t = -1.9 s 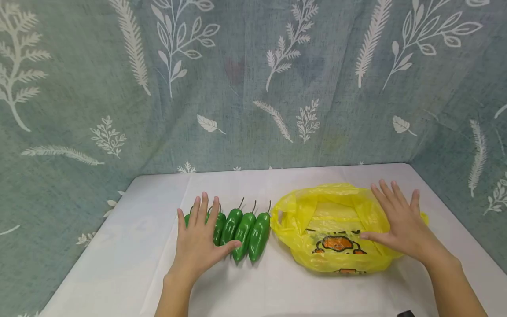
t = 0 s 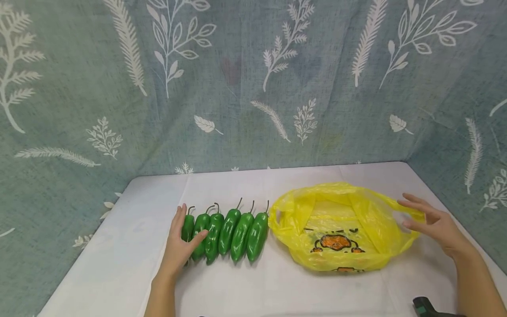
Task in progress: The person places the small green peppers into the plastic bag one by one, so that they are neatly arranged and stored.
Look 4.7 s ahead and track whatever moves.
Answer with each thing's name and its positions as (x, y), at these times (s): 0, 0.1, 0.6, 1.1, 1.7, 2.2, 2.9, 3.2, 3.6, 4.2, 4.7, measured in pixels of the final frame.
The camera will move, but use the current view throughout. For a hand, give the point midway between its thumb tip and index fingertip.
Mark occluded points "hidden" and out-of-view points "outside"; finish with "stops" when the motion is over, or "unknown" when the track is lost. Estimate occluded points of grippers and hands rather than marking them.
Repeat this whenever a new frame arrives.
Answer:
small green pepper: (187, 231) (187, 231) (187, 231) (187, 231) (187, 236) (185, 229) (178, 227) (176, 224) (179, 219) (202, 210) (233, 193)
left hand: (187, 217) (184, 218) (177, 221) (176, 222) (175, 226) (177, 226) (170, 224) (169, 222) (172, 215) (196, 207) (228, 192)
right hand: (389, 208) (389, 210) (386, 216) (386, 221) (385, 221) (385, 221) (383, 220) (377, 223) stops

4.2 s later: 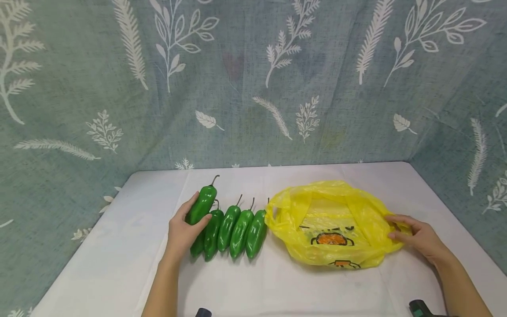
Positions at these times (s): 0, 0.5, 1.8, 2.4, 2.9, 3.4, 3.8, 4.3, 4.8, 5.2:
small green pepper: (201, 206) (232, 191) (316, 195) (323, 201) (322, 204) (323, 203) (323, 203) (318, 203) stops
left hand: (196, 203) (228, 188) (308, 196) (316, 200) (312, 202) (313, 198) (319, 200) (312, 199) (293, 202) (274, 207)

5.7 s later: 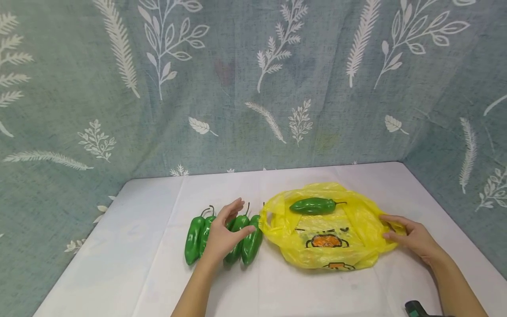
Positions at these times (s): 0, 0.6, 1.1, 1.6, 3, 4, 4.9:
small green pepper: (193, 240) (193, 240) (193, 240) (193, 240) (183, 229) (201, 223) (237, 206)
left hand: (240, 213) (211, 213) (191, 216) (183, 224) (178, 223) (197, 220) (232, 205)

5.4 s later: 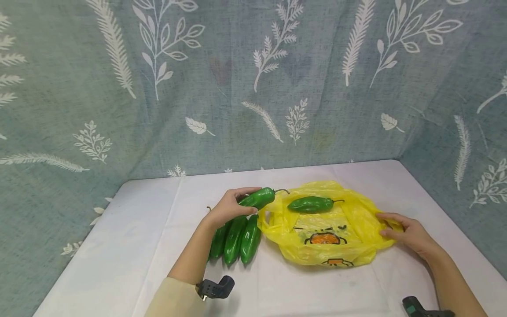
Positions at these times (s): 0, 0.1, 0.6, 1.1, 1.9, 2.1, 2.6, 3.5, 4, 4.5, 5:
small green pepper: (256, 200) (260, 199) (288, 198) (314, 207) (321, 209) (322, 209) (322, 209) (318, 212) stops
left hand: (251, 199) (254, 198) (281, 198) (305, 206) (310, 207) (312, 207) (312, 207) (309, 200) (295, 199) (284, 205) (269, 213)

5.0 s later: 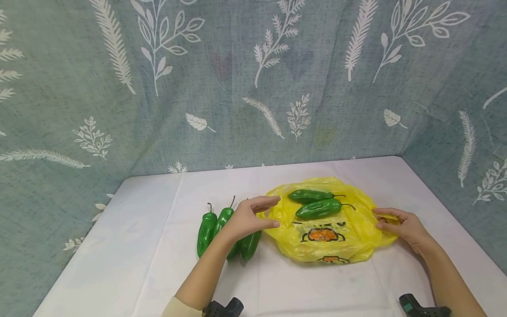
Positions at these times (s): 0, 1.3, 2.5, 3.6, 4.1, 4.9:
small green pepper: (205, 235) (205, 235) (204, 235) (197, 228) (194, 227) (202, 225)
left hand: (270, 210) (202, 213) (196, 219) (191, 223) (187, 223) (198, 221)

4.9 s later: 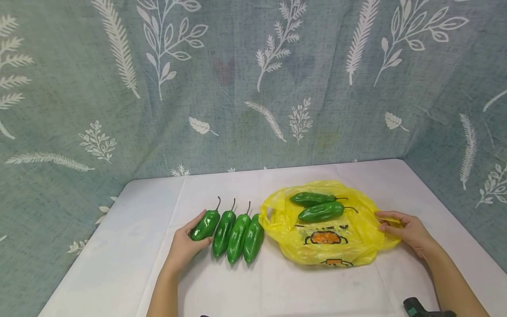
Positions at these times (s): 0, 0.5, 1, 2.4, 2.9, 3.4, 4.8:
small green pepper: (204, 227) (217, 230) (224, 234) (277, 216) (299, 212) (325, 213) (330, 220)
left hand: (201, 223) (212, 230) (221, 233) (272, 218) (294, 214) (317, 213) (321, 217)

